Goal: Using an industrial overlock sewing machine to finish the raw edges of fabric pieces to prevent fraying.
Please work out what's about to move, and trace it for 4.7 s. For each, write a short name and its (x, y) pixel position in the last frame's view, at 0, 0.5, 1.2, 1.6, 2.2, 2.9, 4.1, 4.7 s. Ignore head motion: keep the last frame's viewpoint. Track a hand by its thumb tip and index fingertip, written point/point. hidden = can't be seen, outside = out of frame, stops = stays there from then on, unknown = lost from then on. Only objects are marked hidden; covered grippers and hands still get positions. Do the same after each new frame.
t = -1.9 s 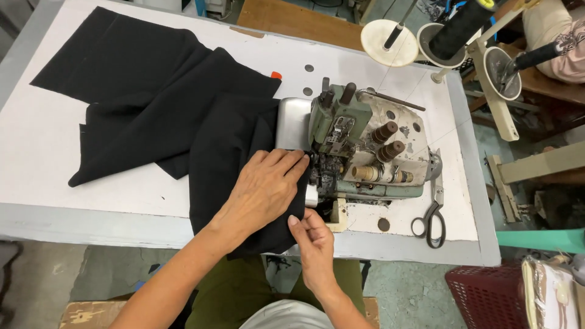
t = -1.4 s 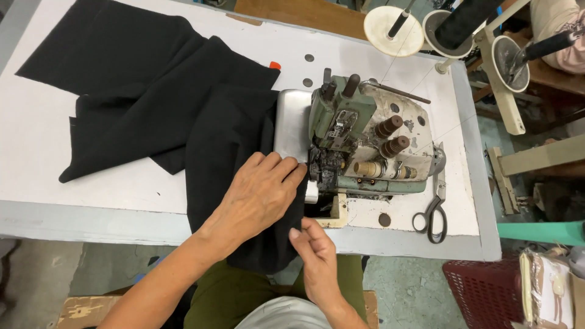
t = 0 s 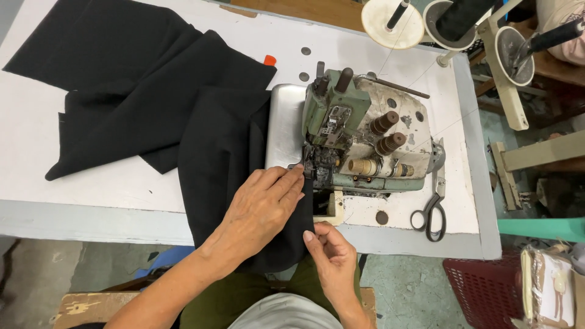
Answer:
black fabric piece: (229, 169) (230, 169) (227, 171) (228, 167) (229, 164) (240, 164) (239, 174) (243, 168)
left hand: (301, 192)/(300, 177) (292, 194)/(302, 180) (297, 194)/(298, 179) (297, 189)/(299, 172) (298, 169)/(299, 152) (299, 142)/(300, 129) (292, 186)/(297, 173) (296, 186)/(297, 172)
right hand: (308, 234)/(305, 234) (311, 243)/(304, 232) (307, 244)/(298, 236) (309, 239)/(300, 229) (313, 233)/(302, 222) (303, 219)/(290, 211) (305, 241)/(307, 226) (312, 242)/(308, 244)

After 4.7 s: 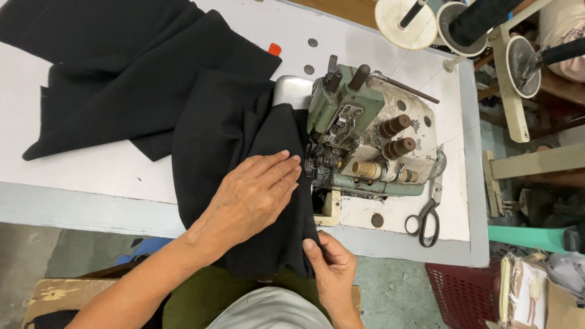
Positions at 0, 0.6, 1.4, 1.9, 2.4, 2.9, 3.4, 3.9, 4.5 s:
black fabric piece: (239, 160) (239, 156) (247, 167) (254, 165) (257, 149) (256, 150) (252, 142) (251, 138) (245, 122)
left hand: (296, 183)/(299, 168) (299, 178)/(301, 156) (299, 152)/(306, 135) (300, 132)/(306, 123) (302, 112)/(308, 108) (287, 111)/(287, 80) (294, 187)/(296, 174) (294, 183)/(295, 167) (297, 150)/(297, 132)
right hand: (307, 241)/(302, 243) (311, 236)/(307, 234) (300, 234)/(296, 234) (294, 225)/(303, 245) (283, 219)/(303, 240) (273, 242)/(276, 242) (274, 266)/(277, 273) (276, 263)/(279, 272) (286, 236)/(287, 246)

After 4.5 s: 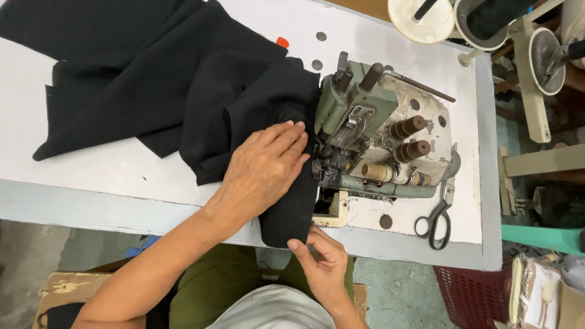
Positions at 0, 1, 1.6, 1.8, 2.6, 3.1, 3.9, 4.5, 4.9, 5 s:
black fabric piece: (251, 123) (260, 111) (261, 128) (260, 123) (263, 110) (253, 102) (216, 120) (226, 121) (220, 130) (214, 126)
black-handled scissors: (441, 206) (441, 206) (441, 206) (441, 206) (441, 206) (441, 206) (448, 219) (463, 254) (340, 262) (333, 257)
left hand: (305, 152)/(305, 134) (313, 112)/(313, 96) (297, 178)/(296, 164) (298, 180)/(295, 165) (302, 156)/(298, 137) (300, 136)/(293, 119) (253, 150)/(274, 137) (281, 150)/(277, 149) (268, 162)/(270, 163) (268, 164)/(269, 165)
right hand: (292, 241)/(293, 250) (306, 205)/(300, 219) (325, 226)/(327, 197) (308, 229)/(308, 198) (311, 218)/(315, 188) (392, 236)/(392, 222) (436, 239)/(447, 223) (470, 315)/(465, 292) (374, 306)/(354, 283) (365, 294)/(346, 274)

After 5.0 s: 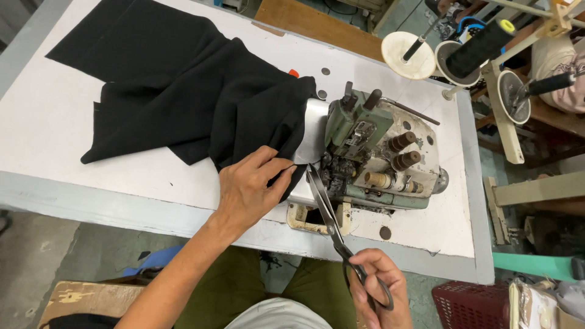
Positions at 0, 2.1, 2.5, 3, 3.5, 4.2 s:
black fabric piece: (258, 123) outside (163, 304) (146, 323) stops
black fabric piece: (160, 80) (160, 80) (160, 80) (178, 92) (192, 144) (164, 150)
black-handled scissors: (341, 247) (471, 223) (446, 219) stops
left hand: (288, 163)/(289, 165) outside/(7, 320) (164, 276)/(155, 270) (146, 163)/(125, 137) (214, 198)/(212, 181) (136, 124)/(116, 105)
right hand: (370, 276)/(352, 263) (450, 226)/(464, 226) (432, 228)/(447, 223) (448, 304)/(438, 267) unknown

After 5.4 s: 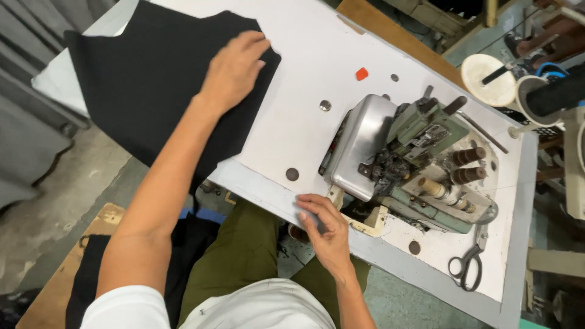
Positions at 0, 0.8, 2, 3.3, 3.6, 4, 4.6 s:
black fabric piece: (169, 87) (276, 118) (261, 131) (259, 129) (261, 126) (263, 126) (265, 124)
left hand: (256, 64)/(262, 42) outside (359, 184)/(361, 179) (376, 175)/(374, 173) (361, 178)/(374, 179) (371, 192)/(378, 176) (372, 186)/(379, 177)
right hand: (301, 213)/(296, 205) (271, 200)/(270, 158) (301, 264)/(317, 277) (314, 240)/(307, 245) (307, 250)/(315, 267) (339, 241)/(329, 221) (344, 236)/(331, 222)

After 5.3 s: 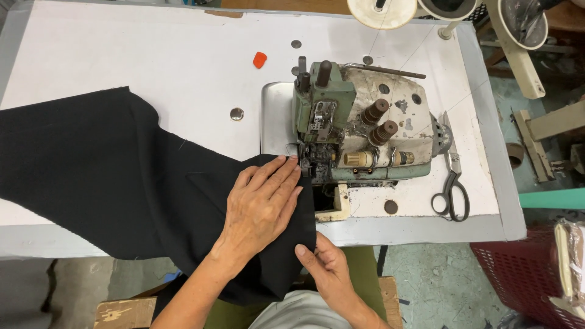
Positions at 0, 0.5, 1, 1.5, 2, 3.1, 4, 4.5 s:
black fabric piece: (165, 181) (165, 182) (159, 193) (159, 192) (163, 184) (166, 176) (169, 176) (170, 180)
left hand: (298, 185)/(300, 169) (297, 185)/(299, 167) (289, 194)/(291, 174) (292, 185)/(289, 160) (290, 154)/(287, 130) (289, 100)/(288, 82) (256, 146)/(256, 121) (286, 167)/(292, 154)
right hand: (300, 246)/(288, 234) (291, 279)/(284, 275) (291, 295)/(301, 307) (295, 284)/(302, 296) (287, 273)/(304, 287) (306, 219)/(329, 237) (312, 240)/(316, 241) (326, 247)/(332, 256)

